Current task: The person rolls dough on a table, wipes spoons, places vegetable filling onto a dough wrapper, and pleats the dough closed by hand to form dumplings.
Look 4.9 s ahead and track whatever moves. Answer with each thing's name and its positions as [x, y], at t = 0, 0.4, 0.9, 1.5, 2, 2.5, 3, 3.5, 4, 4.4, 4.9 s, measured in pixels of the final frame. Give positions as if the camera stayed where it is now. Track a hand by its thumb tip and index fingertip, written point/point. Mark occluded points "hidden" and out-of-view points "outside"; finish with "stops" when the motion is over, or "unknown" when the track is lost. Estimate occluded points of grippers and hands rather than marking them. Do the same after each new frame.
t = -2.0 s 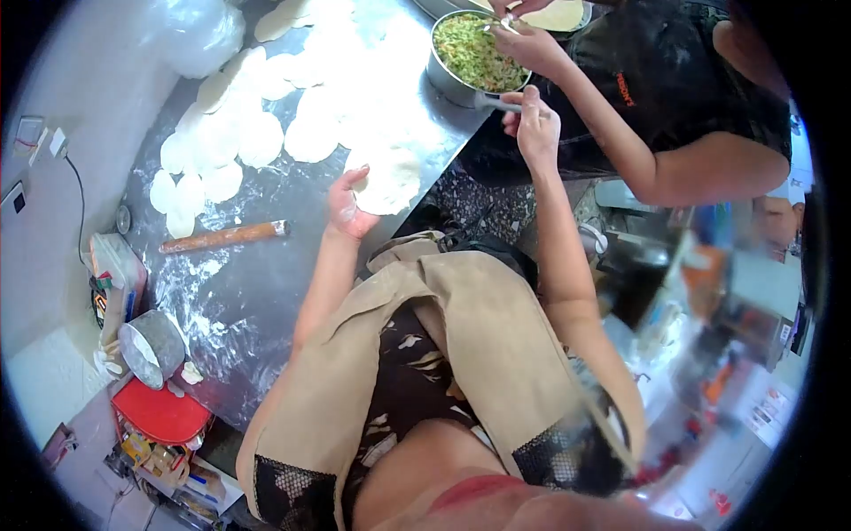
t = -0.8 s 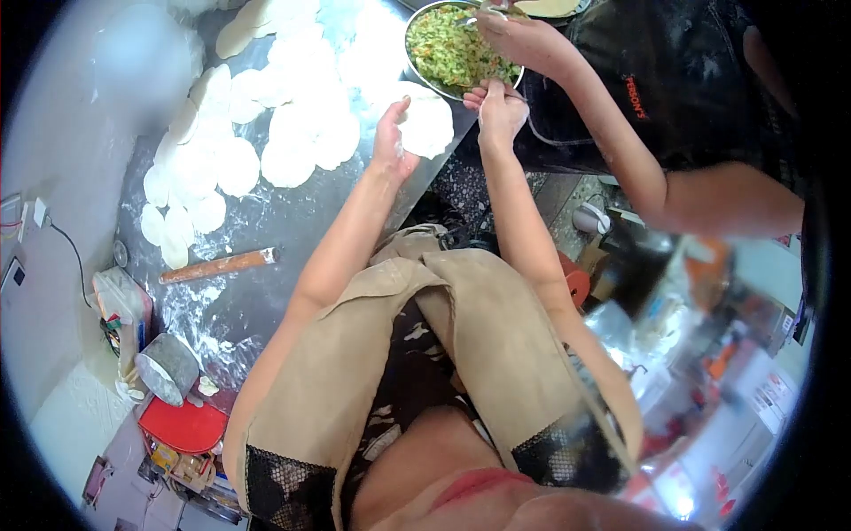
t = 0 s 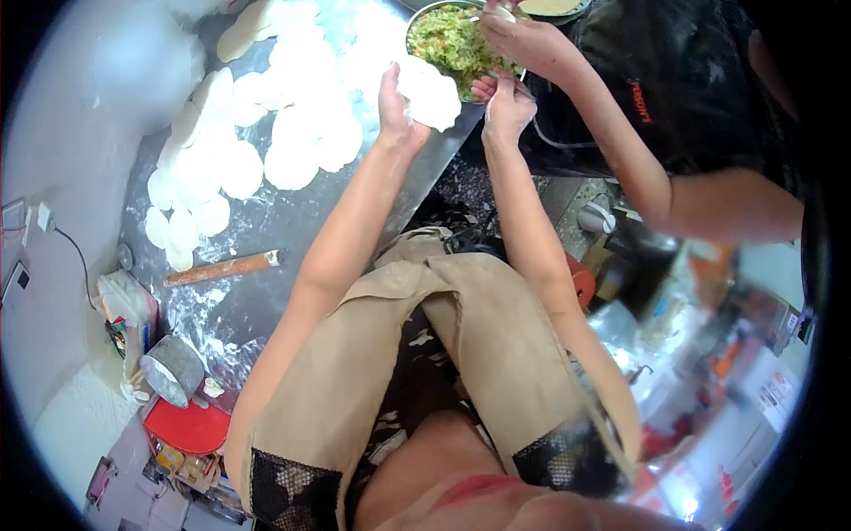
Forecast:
white dough wrapper for a vegetable dumpling: [429, 93] [437, 75] [436, 74] [412, 99] [422, 91] [427, 71] [403, 83] [319, 169] [295, 263] [294, 281] [298, 268]
metal spoon: [497, 78] [481, 86] [435, 83] [480, 85] [498, 89] [431, 83] [407, 88] [432, 87] hidden hidden hidden
left hand: [392, 64]/[428, 59] [400, 44]/[442, 35] [387, 45]/[432, 37] [369, 72]/[406, 62] [379, 64]/[418, 57] [380, 44]/[419, 34] [356, 63]/[393, 48] [270, 156]/[304, 128] [247, 250]/[278, 223] [246, 268]/[277, 243] [268, 259]/[285, 238]
right hand: [506, 71]/[492, 74] [489, 82]/[486, 72] [447, 122]/[438, 101] [487, 89]/[488, 85] [506, 86]/[498, 82] [433, 127]/[428, 103] [423, 131]/[418, 106] [438, 110]/[428, 84] [311, 238]/[314, 230] [303, 248]/[307, 242] [314, 240]/[314, 229]

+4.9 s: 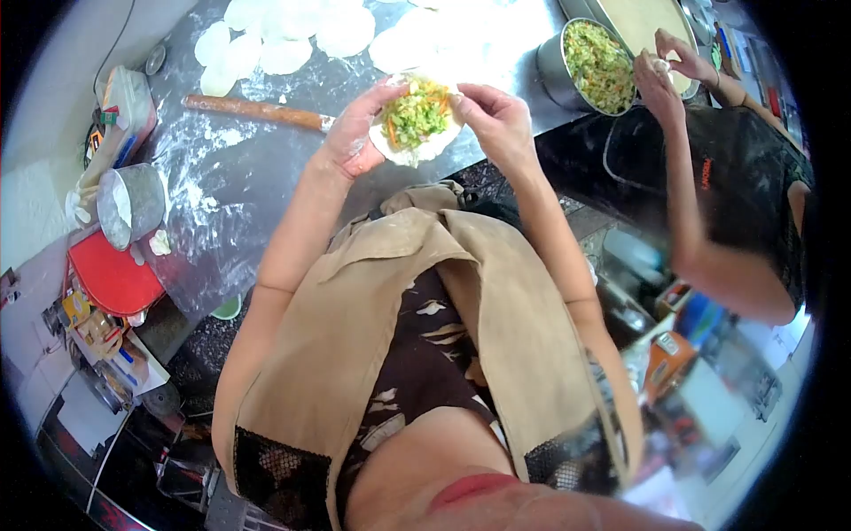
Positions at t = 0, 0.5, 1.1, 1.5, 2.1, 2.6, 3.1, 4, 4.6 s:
white dough wrapper for a vegetable dumpling: [416, 117] [411, 119] [401, 122] [406, 127] [404, 107] [407, 109] [419, 107] [423, 99] [430, 96]
left hand: [402, 86]/[427, 81] [405, 95]/[417, 89] [409, 97]/[415, 93] [421, 105]/[428, 101] [401, 95]/[416, 79] [414, 107]/[422, 84] [418, 96]/[424, 83] [428, 103]/[427, 72] [423, 85]/[426, 66]
right hand: [457, 99]/[454, 95] [451, 99]/[452, 90] [440, 108]/[440, 101] [441, 118]/[446, 108] [444, 110]/[447, 102] [445, 113]/[451, 108] [451, 113]/[455, 103] [449, 107]/[453, 103] [458, 99]/[463, 90]

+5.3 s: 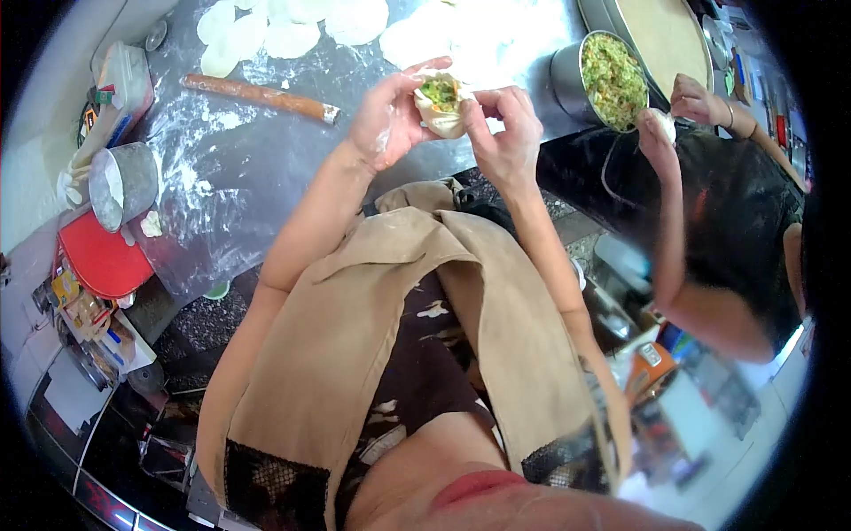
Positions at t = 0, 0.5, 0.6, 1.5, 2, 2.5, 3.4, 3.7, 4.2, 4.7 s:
white dough wrapper for a vegetable dumpling: [441, 104] [431, 109] [428, 112] [419, 101] [418, 104] [410, 107] [400, 128] [403, 142] [411, 149] [423, 127]
left hand: [423, 81]/[453, 68] [432, 91]/[449, 79] [432, 92]/[449, 83] [416, 92]/[435, 71] [418, 91]/[439, 75] [383, 68]/[433, 74] [356, 84]/[425, 93] [393, 84]/[438, 113] [437, 103]/[466, 135] [415, 71]/[459, 104]
right hand: [466, 105]/[472, 100] [457, 106]/[463, 94] [455, 108]/[461, 97] [444, 102]/[446, 91] [445, 100]/[445, 85] [437, 104]/[440, 95] [429, 126]/[428, 111] [434, 141]/[424, 120] [441, 161]/[436, 132] [444, 144]/[444, 118]

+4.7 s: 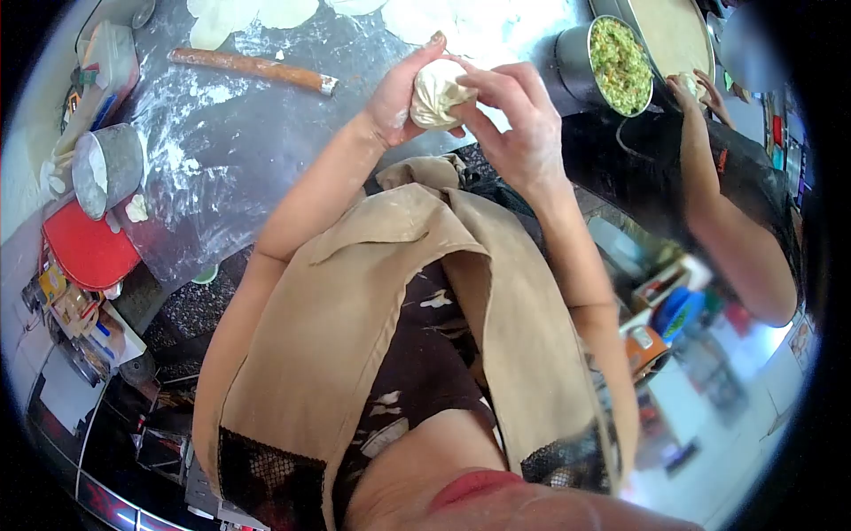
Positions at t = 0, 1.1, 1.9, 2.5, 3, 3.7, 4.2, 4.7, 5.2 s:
white dough wrapper for a vegetable dumpling: [441, 96] [439, 78] [415, 83] [410, 92] [276, 76] [338, 37] [424, 40] [433, 35] [510, 47]
left hand: [434, 37]/[480, 74] [408, 41]/[449, 42] [382, 47]/[438, 54] [387, 56]/[431, 66] [240, 73]/[281, 53] [312, 29]/[356, 18] [389, 19]/[436, 17] [395, 19]/[437, 13] [431, 16]/[423, 0]
right hand: [464, 114]/[467, 87] [450, 82]/[452, 91] [438, 95]/[447, 88] [433, 118]/[433, 100] [371, 88]/[376, 78] [368, 43]/[371, 35] [437, 57]/[439, 45] [459, 69]/[472, 39] [487, 58]/[512, 38]

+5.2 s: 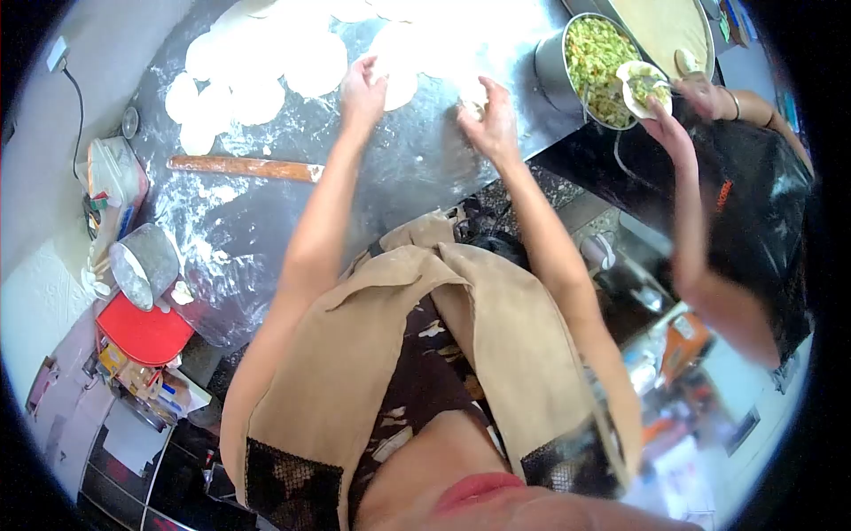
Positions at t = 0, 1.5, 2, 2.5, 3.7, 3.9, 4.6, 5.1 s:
white dough wrapper for a vegetable dumpling: [392, 82] [500, 116] [506, 121] [532, 117] [572, 82] [584, 73] [577, 84] [581, 83]
metal spoon: hidden [591, 91] [622, 102] [615, 119] [635, 117] [619, 92] [616, 98] [634, 118]
left hand: [391, 81]/[379, 63] [471, 85]/[507, 77] [481, 90]/[513, 88] [521, 87]/[544, 89] [568, 46]/[587, 57] [576, 36]/[604, 50] [571, 46]/[598, 62] [574, 43]/[599, 58]
right hand: [458, 113]/[479, 82] [596, 134]/[591, 111] [611, 131]/[615, 115] [642, 106]/[631, 119] [641, 111]/[632, 104] [612, 110]/[620, 99] [614, 101]/[617, 94] [639, 116]/[634, 108]

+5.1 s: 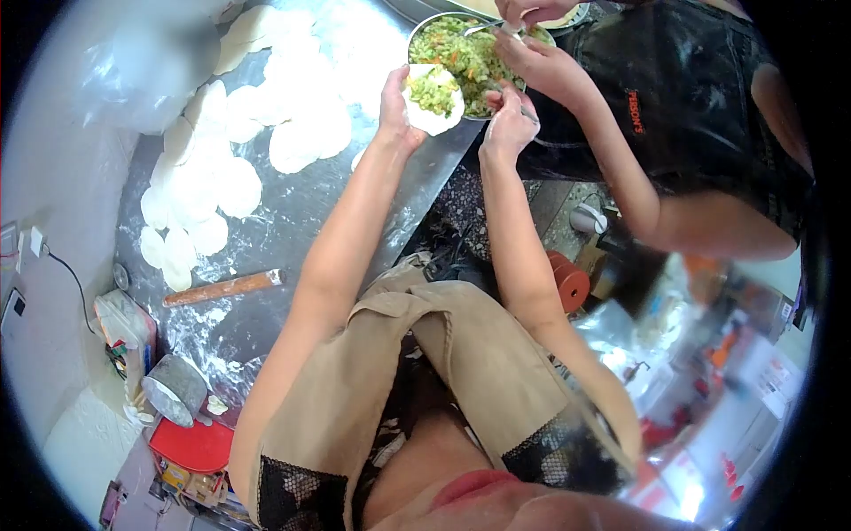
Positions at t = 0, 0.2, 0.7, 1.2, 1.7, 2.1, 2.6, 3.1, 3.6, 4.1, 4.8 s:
white dough wrapper for a vegetable dumpling: [432, 98] [440, 83] [441, 75] [434, 75] [430, 76] [415, 84] [372, 150] [333, 215] [318, 262] [290, 310] [286, 315]
metal spoon: [503, 96] [478, 85] [454, 78] [457, 78] [447, 80] [472, 72] hidden hidden hidden hidden hidden
left hand: [404, 67]/[438, 64] [404, 53]/[444, 47] [401, 43]/[449, 38] [392, 45]/[444, 41] [387, 44]/[439, 42] [370, 50]/[425, 49] [321, 113]/[370, 104] [281, 186]/[325, 170] [269, 241]/[310, 224] [248, 301]/[279, 279] [235, 301]/[273, 278]
right hand: [505, 91]/[498, 86] [482, 104]/[485, 89] [455, 122]/[455, 101] [457, 122]/[458, 101] [452, 123]/[452, 101] [474, 105]/[476, 86] [444, 129]/[430, 114] [388, 176]/[375, 167] [377, 203]/[373, 195] [291, 211]/[284, 204] [475, 181]/[473, 175]

